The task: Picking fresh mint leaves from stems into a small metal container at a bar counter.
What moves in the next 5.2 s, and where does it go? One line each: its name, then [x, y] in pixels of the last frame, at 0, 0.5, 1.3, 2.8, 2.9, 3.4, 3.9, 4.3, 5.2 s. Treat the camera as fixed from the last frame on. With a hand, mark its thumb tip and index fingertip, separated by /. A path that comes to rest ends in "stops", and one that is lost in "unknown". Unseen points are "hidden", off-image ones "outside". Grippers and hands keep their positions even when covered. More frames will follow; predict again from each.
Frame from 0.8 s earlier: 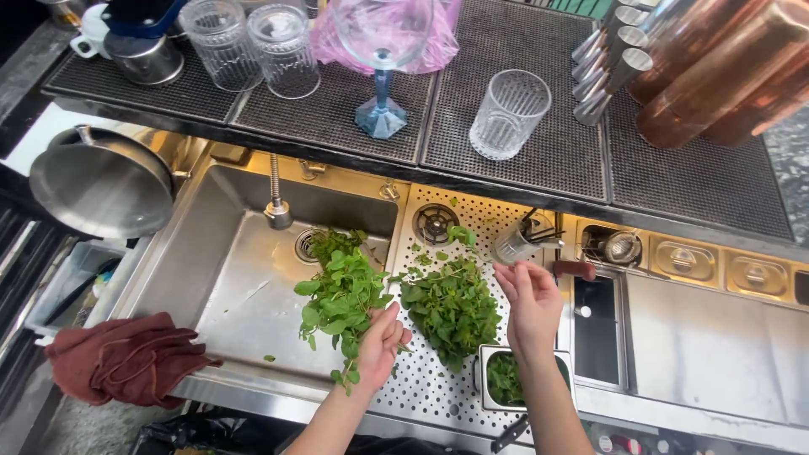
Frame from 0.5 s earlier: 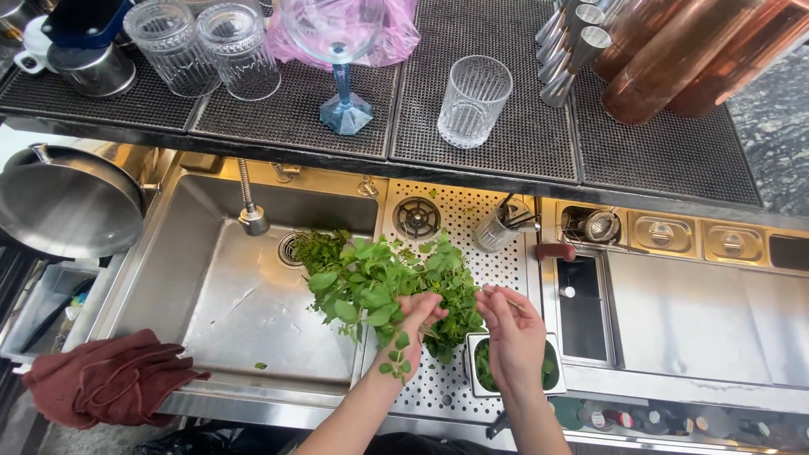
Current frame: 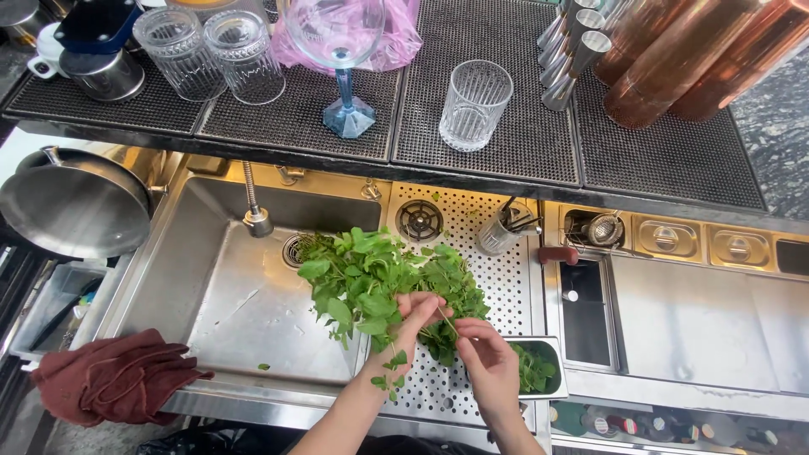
bunch of fresh mint sprigs: [364, 286] [376, 293] [384, 296] outside [99, 454] [400, 274] [373, 278] [369, 281] [399, 289]
left hand: [428, 301]/[415, 310] [445, 325]/[445, 321] [453, 338]/[452, 335] [162, 430]/[169, 442] [186, 413]/[194, 423] [432, 299]/[441, 322] [425, 309]/[415, 321] [433, 305]/[417, 316] [433, 318]/[448, 329]
right hand: [461, 343]/[462, 331] [465, 331]/[460, 315] [468, 331]/[469, 318] [480, 320]/[481, 310] [467, 315]/[466, 305] [462, 317]/[447, 295] [507, 305]/[508, 298] [423, 348]/[423, 332] [442, 316]/[433, 297]

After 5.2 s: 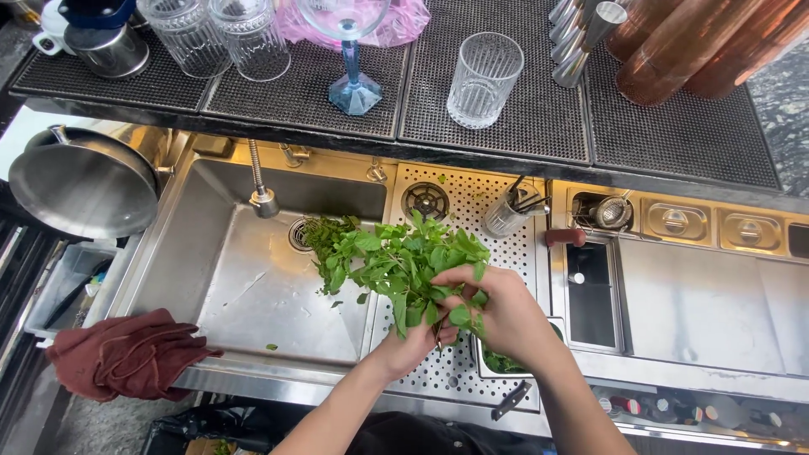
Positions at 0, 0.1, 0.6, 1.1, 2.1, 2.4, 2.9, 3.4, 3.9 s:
bunch of fresh mint sprigs: [404, 272] [407, 271] [402, 272] [384, 281] [377, 304] [374, 304] [363, 306] [353, 310] [296, 299]
left hand: [439, 302]/[454, 312] [439, 302]/[457, 309] [442, 299]/[455, 295] [416, 285]/[441, 291] [411, 306]/[425, 310] [405, 303]/[422, 310] [397, 297]/[413, 318] [409, 310]/[393, 322] [352, 259]/[359, 259]
right hand: [448, 299]/[439, 279] [448, 302]/[441, 282] [439, 309]/[434, 260] [434, 316]/[448, 303] [448, 313]/[441, 303] [443, 319]/[435, 302] [432, 317]/[425, 307] [429, 314]/[421, 308] [461, 307]/[451, 292]

